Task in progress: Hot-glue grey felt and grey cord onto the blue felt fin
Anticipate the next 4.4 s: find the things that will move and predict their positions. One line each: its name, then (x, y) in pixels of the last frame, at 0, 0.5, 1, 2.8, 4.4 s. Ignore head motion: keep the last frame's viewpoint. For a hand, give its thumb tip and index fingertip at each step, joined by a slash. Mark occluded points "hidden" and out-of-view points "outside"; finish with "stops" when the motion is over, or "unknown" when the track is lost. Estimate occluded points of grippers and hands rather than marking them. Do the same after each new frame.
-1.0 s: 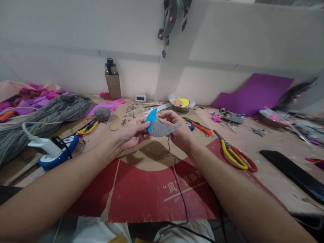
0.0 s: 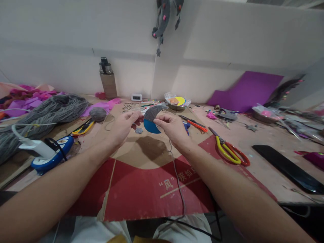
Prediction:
blue crescent fin wrapped in grey yarn: (151, 119) (148, 123) (146, 119) (108, 96) (133, 113)
blue hot glue gun: (186, 126) (186, 126) (186, 126) (186, 126) (164, 113)
grey cord: (176, 169) (176, 170) (174, 169) (187, 170) (162, 169)
left hand: (141, 111)/(144, 119) (142, 110)/(144, 119) (149, 123)/(147, 123) (111, 104)/(107, 104) (133, 116)/(133, 117)
right hand: (153, 120)/(156, 123) (150, 123)/(154, 126) (150, 122)/(153, 124) (170, 139)/(167, 141) (161, 125)/(161, 116)

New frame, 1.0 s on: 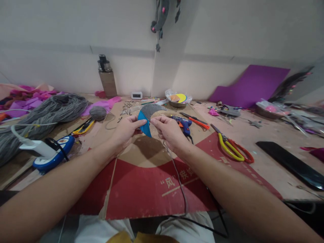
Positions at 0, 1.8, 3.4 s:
blue crescent fin wrapped in grey yarn: (146, 117) (107, 95) (133, 111)
blue hot glue gun: (184, 124) (184, 124) (165, 111)
grey cord: (175, 167) (188, 168) (163, 167)
left hand: (149, 121)/(147, 121) (111, 102)/(106, 103) (133, 114)/(133, 115)
right hand: (150, 119)/(153, 122) (171, 137)/(168, 139) (162, 123)/(161, 113)

